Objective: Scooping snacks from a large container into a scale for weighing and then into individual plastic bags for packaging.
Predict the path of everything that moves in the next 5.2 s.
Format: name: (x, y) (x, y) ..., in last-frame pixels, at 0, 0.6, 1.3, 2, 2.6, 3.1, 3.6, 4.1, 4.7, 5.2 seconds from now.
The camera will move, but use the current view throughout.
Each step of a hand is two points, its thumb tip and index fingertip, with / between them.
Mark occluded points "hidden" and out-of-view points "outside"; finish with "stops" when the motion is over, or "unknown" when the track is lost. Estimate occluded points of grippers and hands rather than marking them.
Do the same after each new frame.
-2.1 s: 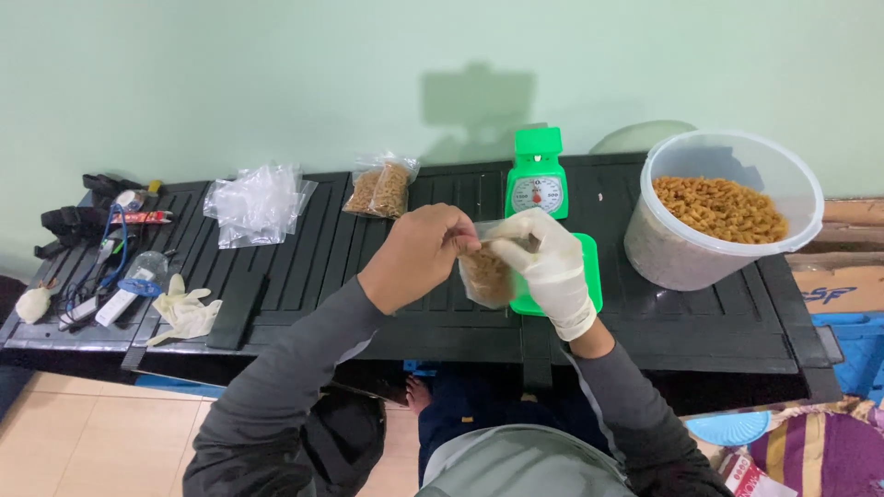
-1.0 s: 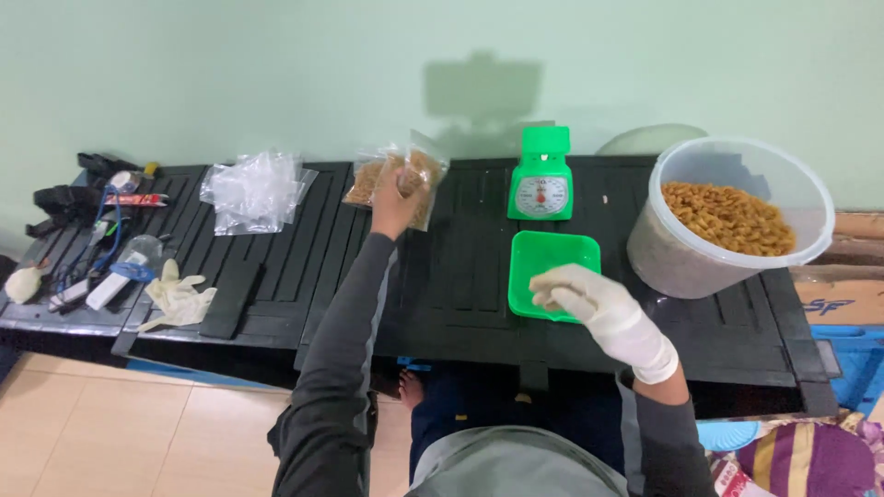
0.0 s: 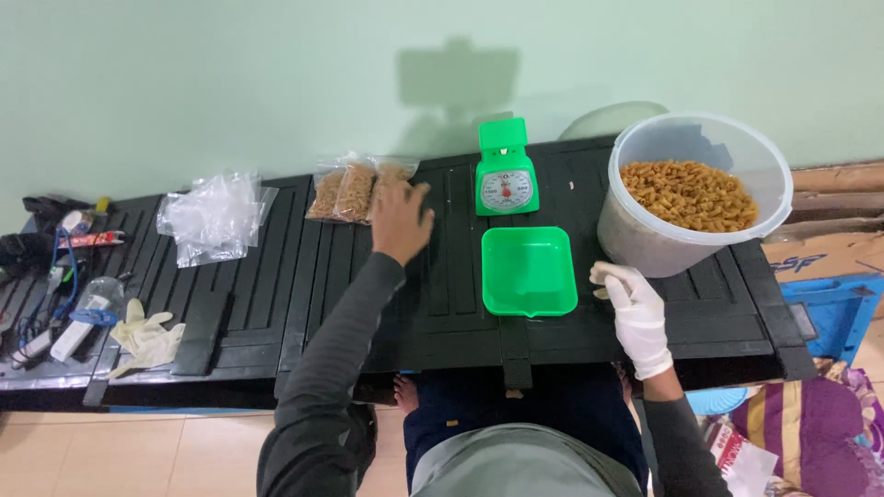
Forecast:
green kitchen scale: (506, 181) (511, 184) (501, 274) (508, 265) stops
green square weighing tray: (528, 271) (531, 274) (535, 226) (505, 203) (504, 198) (504, 199) (503, 206) (512, 213) (507, 205) (508, 201)
left hand: (431, 212)/(425, 189) (521, 201)/(483, 153) (510, 262)/(496, 211) (499, 258)/(494, 212) (461, 255)/(454, 220) (460, 226)/(457, 195) (420, 218)/(438, 174) (462, 212)/(462, 175) (452, 200)/(461, 176) (456, 216)/(463, 191)
right hand: (608, 277)/(598, 264) (544, 271)/(561, 263) (569, 229)/(574, 167) (536, 183)/(542, 162) (544, 179)/(544, 160) (542, 164)/(535, 152) (534, 169)/(527, 162) (542, 172)/(535, 166) (536, 167)/(526, 158) (567, 176)/(553, 175)

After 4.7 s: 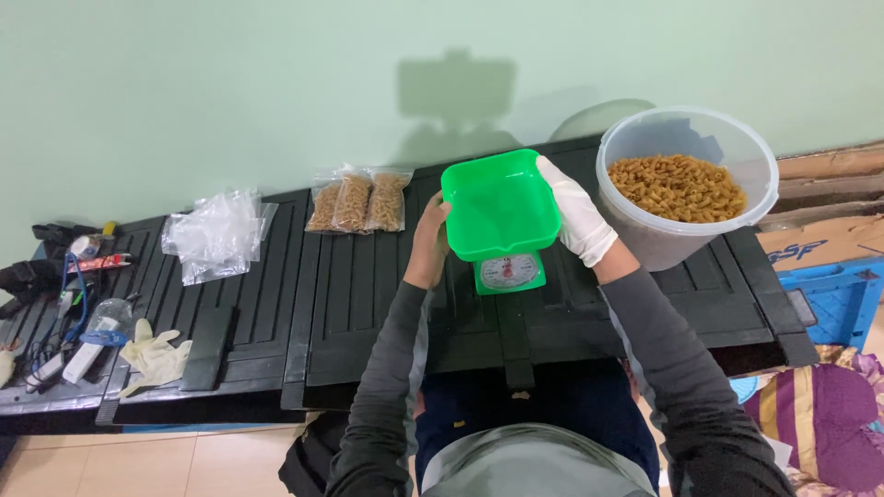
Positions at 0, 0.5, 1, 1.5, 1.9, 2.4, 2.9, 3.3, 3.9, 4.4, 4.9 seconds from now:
green kitchen scale: (508, 271) (508, 271) (513, 289) (528, 283) (516, 287) stops
green square weighing tray: (500, 206) (502, 202) (511, 222) (526, 216) (511, 221) stops
left hand: (446, 204)/(454, 180) (452, 220)/(458, 195) (500, 297)/(496, 241) (515, 297)/(517, 244) (504, 305)/(509, 253) (500, 301)/(504, 248) (500, 301)/(504, 250) (500, 301)/(502, 246) (499, 298)/(495, 236) (502, 299)/(501, 241) (502, 298)/(503, 242)
right hand: (527, 167)/(518, 159) (561, 175)/(547, 175) (547, 234)/(538, 232) (547, 266)/(540, 265) (583, 282)/(575, 280) (607, 154)/(629, 148) (619, 193)/(610, 168) (628, 176)/(625, 156) (622, 169)/(630, 171) (633, 188)/(626, 166) (628, 181)/(626, 170)

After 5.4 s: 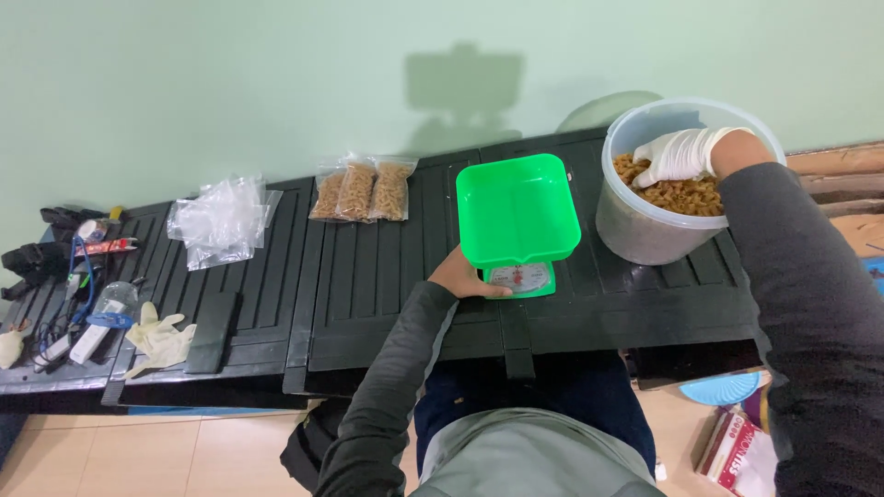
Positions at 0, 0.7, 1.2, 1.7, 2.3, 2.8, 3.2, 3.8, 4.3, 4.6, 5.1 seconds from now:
handful of brown snacks: hidden hidden (693, 164) (687, 161) (679, 138) (502, 198) (501, 236) stops
left hand: (509, 292)/(510, 235) (507, 294)/(508, 233) (506, 296)/(509, 237) (507, 296)/(507, 234) (505, 297)/(509, 235) (503, 300)/(507, 242) (502, 300)/(506, 252) (505, 300)/(506, 253) (504, 301)/(507, 252) (504, 300)/(506, 251) (508, 297)/(509, 235)
right hand: (634, 186)/(640, 172) (646, 173)/(643, 160) (655, 161)/(653, 165) (650, 151)/(662, 162) (636, 122)/(646, 136) (483, 203)/(492, 210) (533, 141)/(536, 149) (615, 197)/(621, 161) (627, 194)/(620, 163) (630, 182)/(631, 153) (639, 140)/(651, 150)

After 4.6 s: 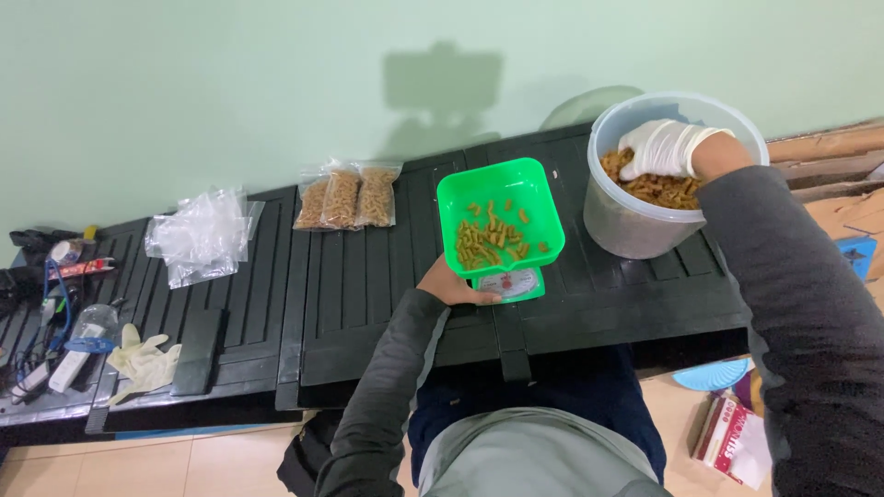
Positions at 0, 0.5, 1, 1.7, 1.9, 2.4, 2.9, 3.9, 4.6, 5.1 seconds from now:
handful of brown snacks: hidden (645, 147) (649, 145) (621, 135) (534, 177) hidden hidden hidden hidden hidden
handful of brown snacks: hidden hidden hidden hidden hidden hidden hidden (630, 156) (602, 140) (486, 199)
right hand: (615, 177)/(613, 147) (621, 134)/(633, 144) (630, 128)/(635, 143) (584, 116)/(606, 130) (502, 169)/(516, 180) (469, 223)/(477, 226) (511, 153)/(524, 162) (620, 167)/(631, 161) (564, 129)/(585, 135) (468, 209)/(475, 208)

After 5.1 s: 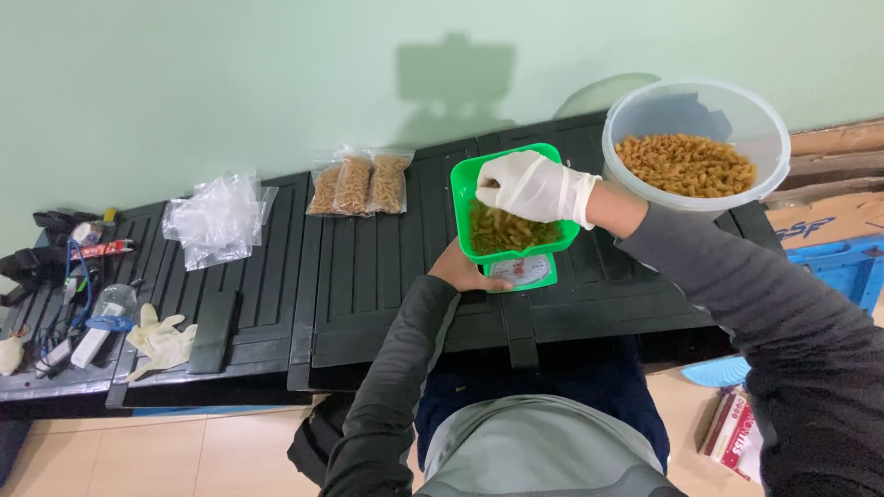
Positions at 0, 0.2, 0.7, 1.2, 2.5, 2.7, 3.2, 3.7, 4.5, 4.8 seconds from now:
handful of brown snacks: hidden hidden hidden hidden (675, 142) (675, 137) (591, 130) (490, 181) (499, 191) (506, 179)
right hand: (479, 197)/(486, 196) (481, 206)/(482, 204) (609, 84)/(638, 98) (628, 180)/(638, 158) (644, 126)/(648, 140) (654, 119)/(661, 125) (555, 116)/(564, 122) (472, 190)/(481, 188) (488, 200)/(482, 202) (494, 190)/(490, 191)

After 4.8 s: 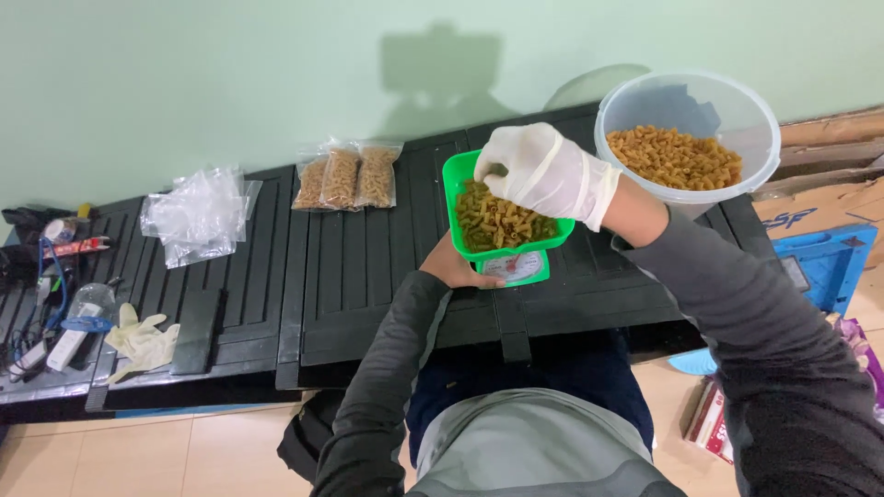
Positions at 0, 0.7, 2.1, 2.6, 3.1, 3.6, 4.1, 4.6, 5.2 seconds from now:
empty clear plastic bag: hidden hidden (197, 223) (211, 204) (459, 274) (477, 314) (448, 301) (428, 323) (414, 299)
left hand: (503, 287)/(499, 218) (501, 281)/(494, 209) (238, 247)/(208, 222) (190, 203)/(184, 166) (458, 288)/(443, 221) (511, 394)/(487, 248) (495, 356)/(477, 252) (474, 353)/(476, 288) (437, 328)/(420, 271)
right hand: (485, 183)/(481, 184) (595, 84)/(581, 109) (588, 249)/(576, 246) (599, 247)/(587, 242) (447, 309)/(509, 207) (444, 362)/(476, 230) (454, 350)/(464, 250) (482, 313)/(489, 304) (493, 281)/(485, 271)

